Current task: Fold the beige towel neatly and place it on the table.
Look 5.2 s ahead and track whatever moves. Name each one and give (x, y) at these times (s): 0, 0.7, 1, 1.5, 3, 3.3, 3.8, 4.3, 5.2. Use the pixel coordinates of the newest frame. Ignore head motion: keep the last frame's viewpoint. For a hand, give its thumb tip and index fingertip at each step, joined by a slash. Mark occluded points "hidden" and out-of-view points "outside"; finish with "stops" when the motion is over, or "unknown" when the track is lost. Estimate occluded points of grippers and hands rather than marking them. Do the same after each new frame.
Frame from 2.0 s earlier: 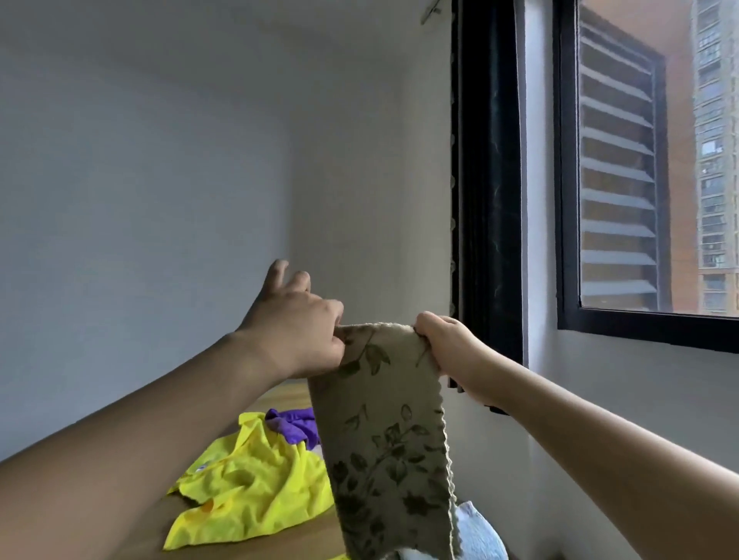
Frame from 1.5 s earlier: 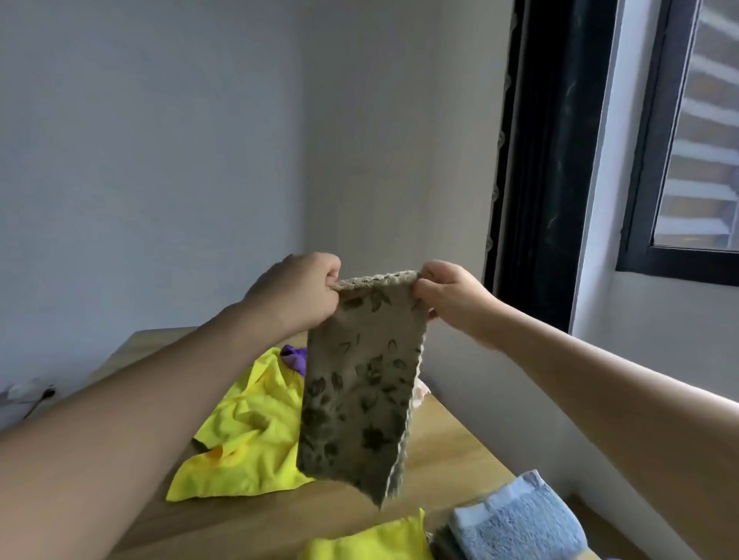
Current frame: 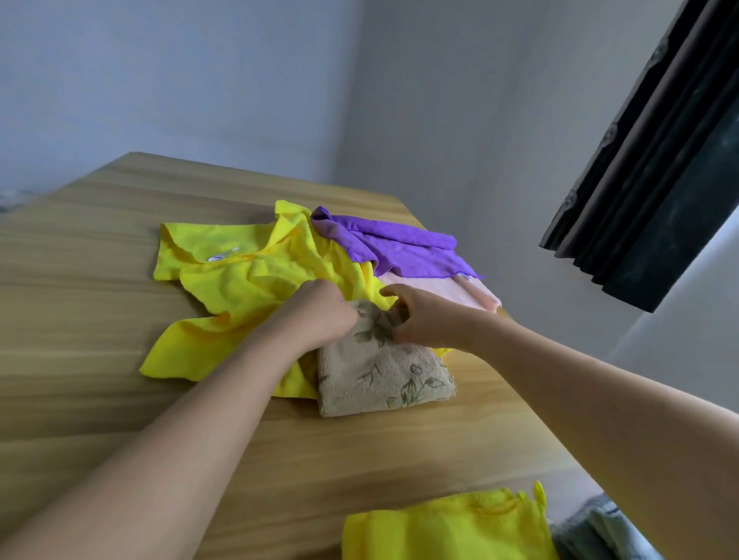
beige floral towel: (379, 369) (452, 344) (454, 409) (427, 397) outside outside outside outside outside
left hand: (340, 312)/(338, 323) (417, 333)/(432, 325) (426, 438)/(423, 423) (403, 371)/(386, 369) outside outside (297, 397)/(307, 378) outside outside
right hand: (383, 328)/(377, 298) (508, 331)/(488, 318) (496, 422)/(506, 422) (460, 385)/(458, 374) outside (342, 546)/(333, 534) (373, 373)/(375, 341) (375, 427)/(370, 384) outside

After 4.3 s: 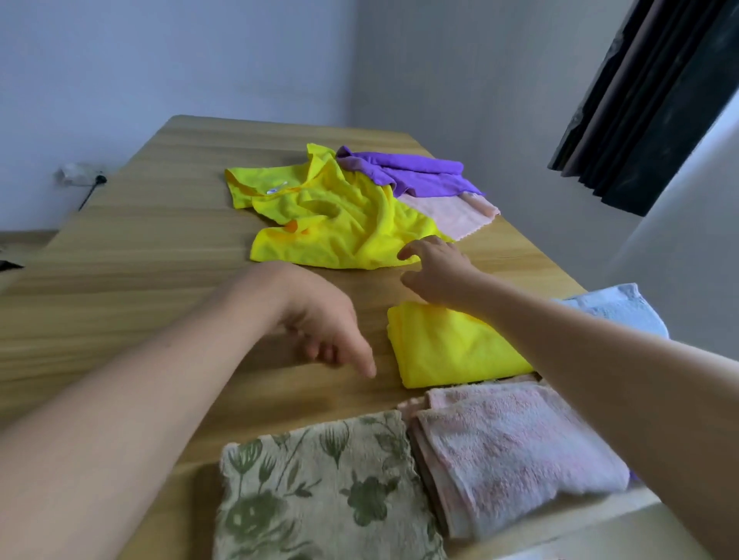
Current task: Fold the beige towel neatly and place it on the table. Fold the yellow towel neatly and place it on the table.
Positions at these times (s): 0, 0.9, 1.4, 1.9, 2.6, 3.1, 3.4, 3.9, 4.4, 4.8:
beige floral towel: (323, 494) (339, 362) (341, 370) (352, 373) (330, 351) stops
yellow towel with dark tag: (344, 226) (344, 226) (344, 226) (344, 226) (344, 226) (354, 219) (353, 209) (359, 211) (360, 224) (353, 235)
left hand: (375, 372)/(344, 364) (321, 354)/(322, 334) (325, 341)/(319, 342) (350, 377)/(337, 321) (344, 232)/(352, 207) (343, 248)/(344, 244) (362, 213)/(365, 221) (361, 195)/(361, 191) (360, 231)/(348, 236) (334, 216)/(318, 222)
right hand: (402, 273)/(397, 253) (370, 346)/(357, 323) (359, 359)/(367, 352) (358, 371)/(368, 349) (402, 242)/(400, 226) (388, 258)/(398, 243) (412, 251)/(417, 249) (423, 229)/(426, 239) (455, 236)/(450, 232) (451, 248)/(442, 227)

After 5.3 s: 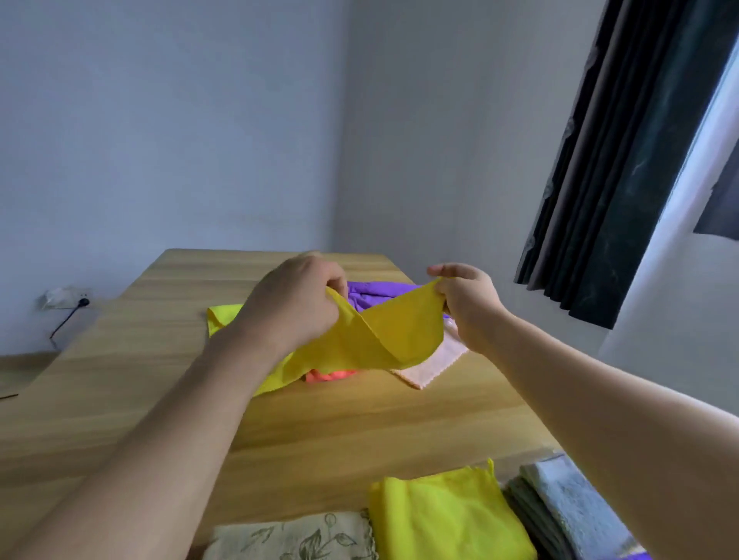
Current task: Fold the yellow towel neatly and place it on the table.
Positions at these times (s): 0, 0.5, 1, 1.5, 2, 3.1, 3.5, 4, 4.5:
yellow towel with dark tag: (358, 337) (552, 288) outside hidden hidden hidden hidden hidden hidden
left hand: (321, 295)/(347, 296) (510, 54)/(455, 89) outside unknown
right hand: (442, 292)/(424, 276) (590, 129)/(560, 129) outside unknown

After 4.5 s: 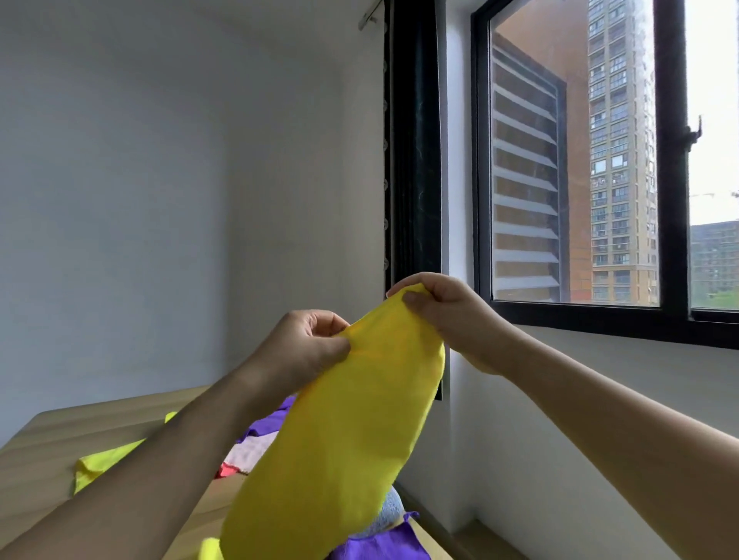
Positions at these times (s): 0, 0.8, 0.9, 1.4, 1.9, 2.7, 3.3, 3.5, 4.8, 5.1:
yellow towel with dark tag: (346, 427) (381, 423) (388, 432) (435, 442) (446, 448) (406, 433) (346, 444) (337, 426) (349, 452) (353, 465)
left hand: (354, 342)/(360, 344) (373, 371)/(346, 384) (373, 370)/(341, 388) (392, 412)/(372, 412) (413, 384)/(427, 394) (326, 375)/(346, 376) (312, 335)/(309, 353) (323, 342)/(324, 346) (309, 363)/(309, 361) (320, 419)/(313, 400)
right hand: (407, 294)/(386, 298) (466, 312)/(455, 314) (471, 314)/(459, 318) (511, 356)/(506, 360) (506, 372)/(501, 372) (423, 348)/(414, 341) (371, 334)/(360, 345) (360, 337)/(346, 342) (392, 369)/(368, 331) (374, 373)/(365, 389)

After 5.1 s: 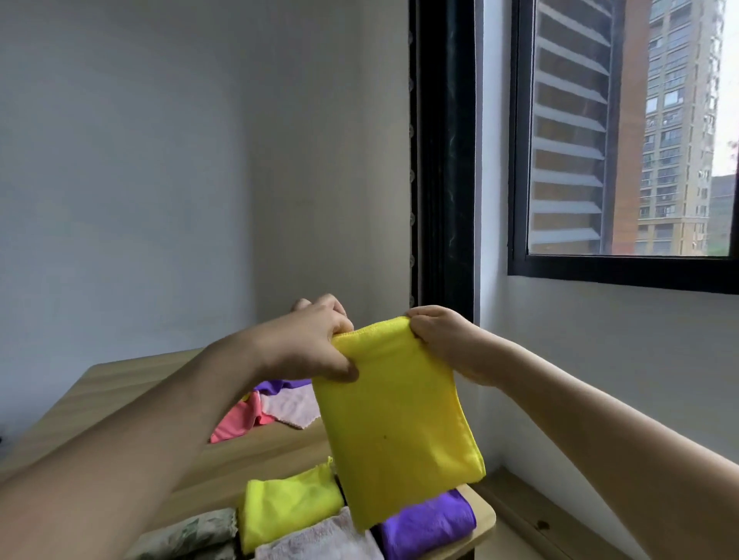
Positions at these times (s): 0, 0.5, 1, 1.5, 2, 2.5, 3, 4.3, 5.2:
yellow towel with dark tag: (395, 418) (310, 350) (304, 444) (309, 445) (284, 425) (207, 542) outside hidden hidden
yellow towel with white tag: (188, 403) (188, 403) (188, 403) (188, 403) (188, 403) (188, 403) (188, 403) (188, 401) (215, 441)
left hand: (360, 372)/(351, 353) (276, 344)/(285, 339) (284, 438)/(290, 435) (279, 431)/(274, 427) (251, 399)/(258, 403) (162, 517)/(171, 529) (163, 493)/(171, 495) (198, 417)/(190, 422) (198, 448)/(218, 426)
right hand: (414, 326)/(405, 342) (344, 336)/(334, 333) (322, 435)/(327, 428) (327, 430)/(324, 422) (300, 412)/(297, 396) (243, 500)/(241, 498) (229, 489)/(236, 484) (238, 423)/(238, 426) (252, 426)/(246, 419)

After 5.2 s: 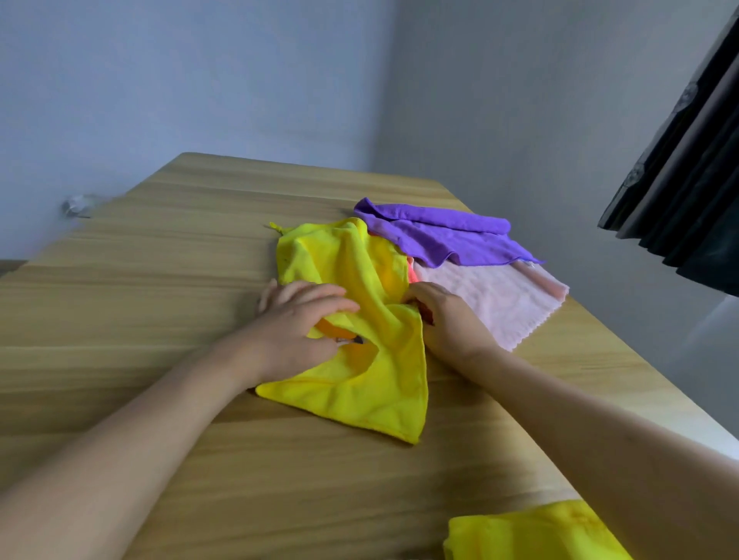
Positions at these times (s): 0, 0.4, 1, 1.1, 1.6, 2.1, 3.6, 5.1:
yellow towel with white tag: (352, 323) (348, 329) (467, 104) (518, 105) outside hidden hidden hidden
left hand: (338, 345)/(365, 305) (339, 288)/(340, 289) outside outside unknown
right hand: (412, 317)/(401, 301) (412, 384)/(402, 372) outside outside unknown

